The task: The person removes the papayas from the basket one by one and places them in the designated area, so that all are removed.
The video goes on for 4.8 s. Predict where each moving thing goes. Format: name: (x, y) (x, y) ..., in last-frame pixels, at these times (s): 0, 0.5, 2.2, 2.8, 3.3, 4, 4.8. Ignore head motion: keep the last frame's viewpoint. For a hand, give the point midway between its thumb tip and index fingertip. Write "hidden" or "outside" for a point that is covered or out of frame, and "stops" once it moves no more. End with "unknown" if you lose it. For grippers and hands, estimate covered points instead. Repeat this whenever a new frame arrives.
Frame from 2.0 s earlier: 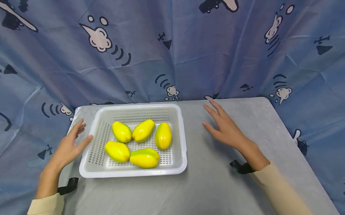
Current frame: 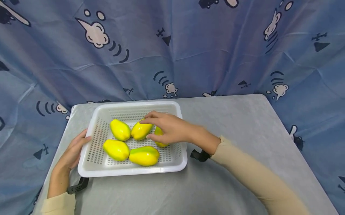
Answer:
yellow-green papaya: (144, 156) (144, 156) (143, 157) (143, 152) (143, 142) (153, 131) (169, 119)
right hand: (150, 131) (138, 145) (144, 158) (145, 152) (146, 141) (157, 129) (175, 117)

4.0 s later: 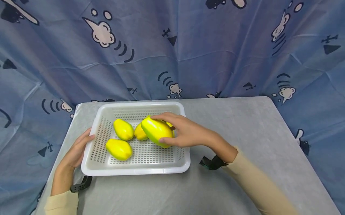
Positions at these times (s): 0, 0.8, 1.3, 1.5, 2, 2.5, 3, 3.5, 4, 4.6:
yellow-green papaya: (157, 132) (173, 120) (187, 115) (191, 115) (199, 118) (201, 123) (201, 126) (203, 127) (203, 126) (205, 126)
right hand: (161, 130) (179, 118) (194, 112) (197, 112) (206, 115) (208, 118) (208, 122) (209, 122) stops

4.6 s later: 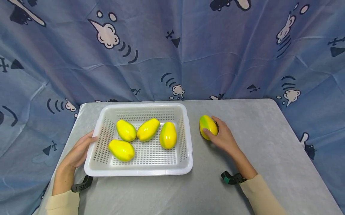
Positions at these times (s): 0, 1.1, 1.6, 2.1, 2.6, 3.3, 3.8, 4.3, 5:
right hand: (214, 123) (209, 115) (200, 112) (187, 113) (174, 114) (167, 125) (168, 137) (164, 136) (164, 136)

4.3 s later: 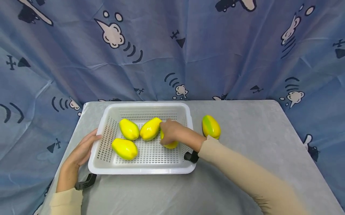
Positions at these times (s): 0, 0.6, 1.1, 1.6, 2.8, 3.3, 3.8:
yellow-green papaya: (169, 136) (167, 135) (166, 135) (166, 132) (168, 126) (180, 124) (196, 124)
right hand: (167, 135) (168, 135) (167, 135) (166, 130) (173, 123) (185, 121) (202, 120)

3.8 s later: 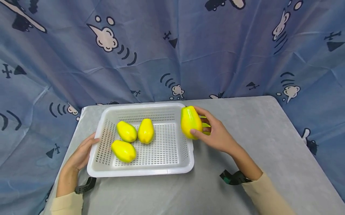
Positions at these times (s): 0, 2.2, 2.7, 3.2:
yellow-green papaya: (191, 122) (227, 124) stops
right hand: (197, 119) (232, 120) stops

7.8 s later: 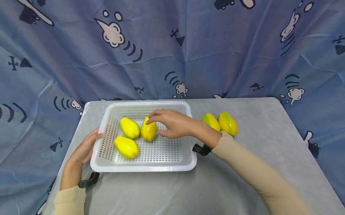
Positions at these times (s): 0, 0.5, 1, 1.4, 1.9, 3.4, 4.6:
yellow-green papaya: (149, 129) (149, 129) (149, 129) (148, 129) (150, 132) (151, 136) (158, 126)
right hand: (158, 129) (152, 134) (155, 135) (154, 133) (154, 134) (153, 137) (161, 125)

